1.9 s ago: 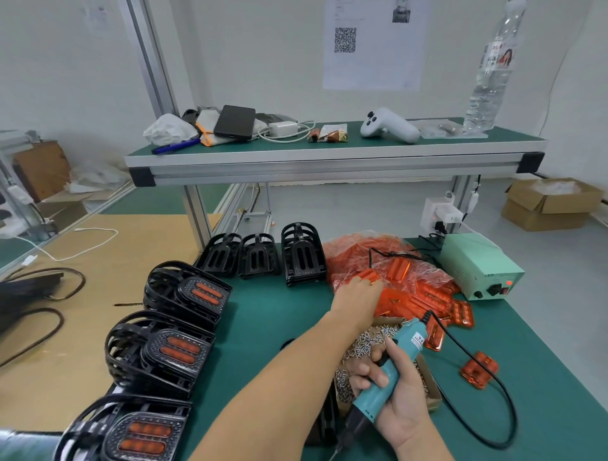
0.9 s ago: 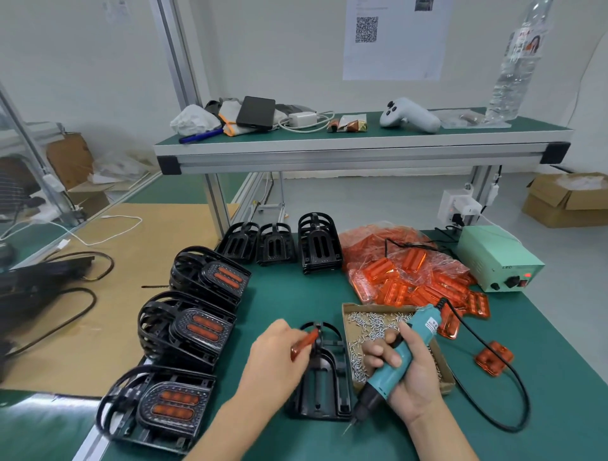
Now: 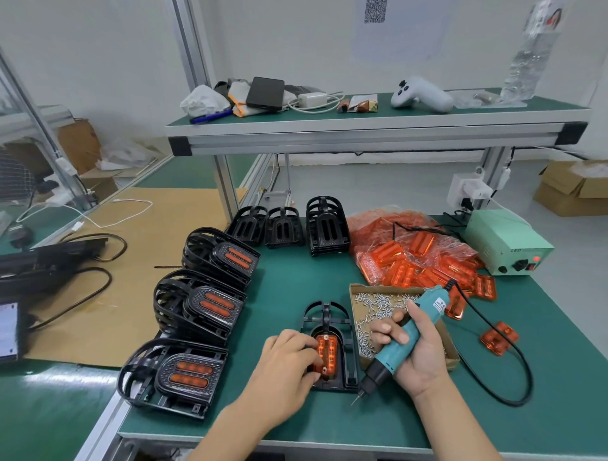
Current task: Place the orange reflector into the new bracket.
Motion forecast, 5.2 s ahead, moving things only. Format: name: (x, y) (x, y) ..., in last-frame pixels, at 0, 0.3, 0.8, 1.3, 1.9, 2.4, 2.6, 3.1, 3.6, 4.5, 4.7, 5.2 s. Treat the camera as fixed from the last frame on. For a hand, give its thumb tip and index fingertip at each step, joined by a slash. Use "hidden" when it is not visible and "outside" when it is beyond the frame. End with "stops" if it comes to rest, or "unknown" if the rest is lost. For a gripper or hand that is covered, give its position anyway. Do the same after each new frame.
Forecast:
left hand: (321, 374)/(325, 361) (326, 371)/(327, 361) (320, 363)/(320, 363) (324, 375)/(325, 366) (333, 368)/(331, 366) (323, 337)/(330, 338) (319, 327)/(325, 322) (305, 342)/(301, 342) (326, 360)/(307, 369) (322, 373)/(328, 361) (323, 378)/(329, 371) (323, 380)/(325, 366)

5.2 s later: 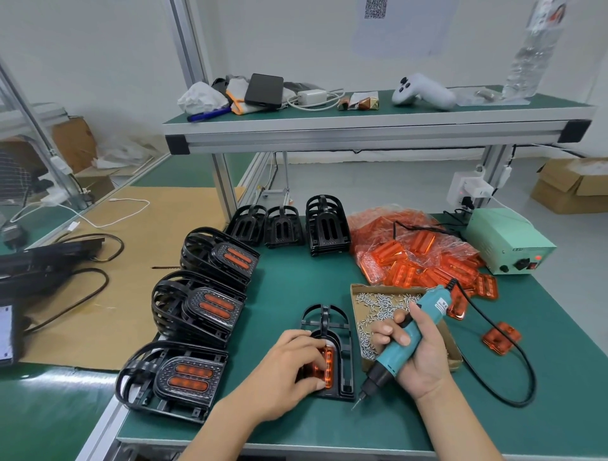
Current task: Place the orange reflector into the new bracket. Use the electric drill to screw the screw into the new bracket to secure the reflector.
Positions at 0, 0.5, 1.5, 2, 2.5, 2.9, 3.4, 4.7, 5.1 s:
teal electric screwdriver: (406, 342) (407, 343) (407, 342) (410, 340) (412, 331) (413, 328) (404, 292) (331, 278) (325, 283)
small silver screw: hidden hidden hidden hidden (342, 374) (336, 373) (330, 349) hidden hidden
left hand: (325, 382)/(327, 368) (333, 379)/(333, 361) (363, 328)/(365, 324) (341, 361)/(342, 361) (337, 368)/(335, 386) (329, 366)/(331, 392) (328, 358)/(331, 359) (326, 354)/(322, 340) (334, 387)/(323, 365)
right hand: (405, 305)/(398, 322) (406, 305)/(399, 321) (406, 302)/(400, 320) (415, 300)/(408, 316) (418, 292)/(408, 309) (417, 292)/(408, 311) (393, 256)/(391, 279) (304, 266)/(315, 287) (296, 273)/(312, 297)

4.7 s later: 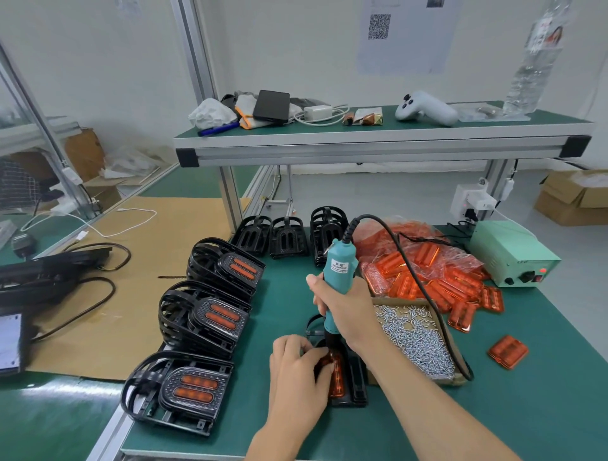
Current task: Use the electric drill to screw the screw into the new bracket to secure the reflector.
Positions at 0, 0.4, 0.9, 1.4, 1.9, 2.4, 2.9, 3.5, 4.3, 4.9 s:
teal electric screwdriver: (337, 290) (331, 294) (375, 278) (428, 349) (428, 350) (429, 351) (429, 350) (418, 332) (412, 330) (411, 330)
left hand: (331, 366)/(328, 352) (339, 400)/(328, 378) (341, 399)/(331, 378) (378, 352)/(376, 349) (372, 350)/(371, 346) (375, 353)/(374, 353) (338, 370)/(339, 376) (331, 365)/(339, 360) (329, 360)/(330, 359) (327, 363)/(329, 362)
right hand: (310, 277)/(321, 299) (302, 284)/(318, 308) (349, 257)/(355, 270) (439, 307)/(429, 324) (437, 309)/(426, 326) (438, 310)/(428, 327) (442, 309)/(430, 326) (429, 295)/(418, 310) (421, 293)/(411, 310) (419, 292)/(407, 309)

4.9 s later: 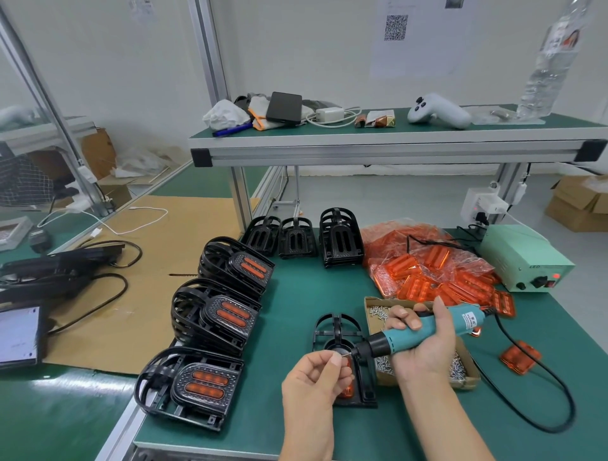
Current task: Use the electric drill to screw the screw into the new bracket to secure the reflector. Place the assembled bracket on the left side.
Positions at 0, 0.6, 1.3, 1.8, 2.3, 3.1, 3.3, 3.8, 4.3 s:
teal electric screwdriver: (422, 332) (404, 316) (356, 321) (354, 323) (348, 329) (439, 348) stops
orange reflector: (344, 378) (344, 378) (344, 378) (344, 378) (344, 378) (344, 378) (341, 370) (310, 349) (320, 364)
black plastic bracket: (344, 361) (344, 361) (344, 361) (344, 361) (344, 361) (344, 361) (341, 359) (302, 343) (315, 359)
small silver screw: (344, 356) (344, 377) hidden hidden hidden hidden hidden hidden hidden
left hand: (337, 363)/(339, 362) (343, 387)/(345, 381) (346, 394)/(341, 393) (347, 401)/(341, 393) (346, 404)/(340, 397) (389, 415)/(355, 387) (389, 412)/(354, 385) (284, 357)/(284, 356) (292, 378)/(295, 382)
right hand: (430, 295)/(418, 311) (380, 286)/(386, 306) (324, 306)/(338, 331) (322, 307)/(336, 331) (314, 319)/(323, 333) (452, 309)/(442, 324) (449, 310)/(438, 326) stops

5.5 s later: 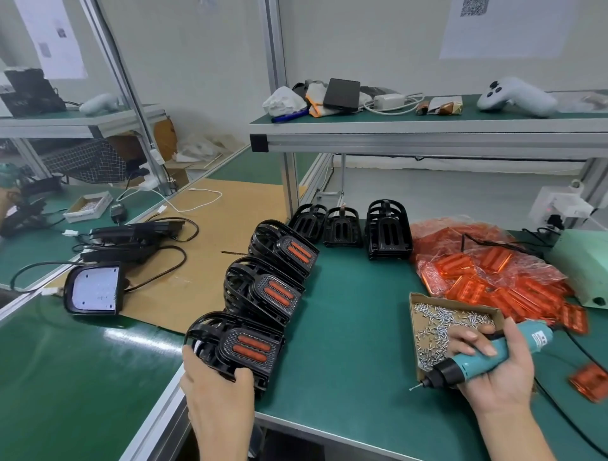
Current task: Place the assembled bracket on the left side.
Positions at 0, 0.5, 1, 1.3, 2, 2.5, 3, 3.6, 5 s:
black plastic bracket: (388, 227) (388, 227) (388, 227) (388, 227) (389, 218) (387, 215) (374, 342) (381, 360) (387, 360)
left hand: (244, 371)/(190, 344) (235, 364)/(198, 339) (346, 309)/(343, 301) (406, 277)/(401, 268) (397, 265)/(399, 241) (403, 249)/(396, 234) (341, 343)/(357, 340) (355, 385)/(354, 376) (391, 345)/(389, 332)

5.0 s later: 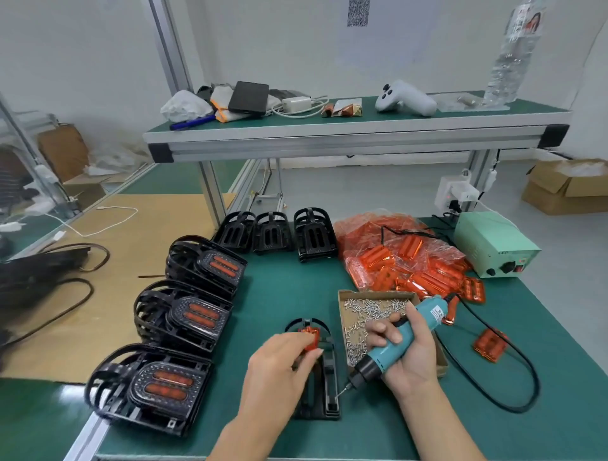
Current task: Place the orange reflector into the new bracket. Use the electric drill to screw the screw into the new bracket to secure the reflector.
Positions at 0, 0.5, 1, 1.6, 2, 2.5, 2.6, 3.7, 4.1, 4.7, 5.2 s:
orange reflector: (310, 339) (306, 379) (305, 383) (305, 385) (304, 387) (311, 381) stops
left hand: (317, 352)/(315, 338) (316, 415)/(310, 395) (307, 416)/(312, 399) (313, 414)/(312, 405) (319, 419)/(309, 400) (329, 358)/(326, 353) (348, 331)/(347, 331) (366, 327)/(362, 326) (352, 325)/(340, 345) (327, 388)/(330, 394) (313, 385)/(319, 401)

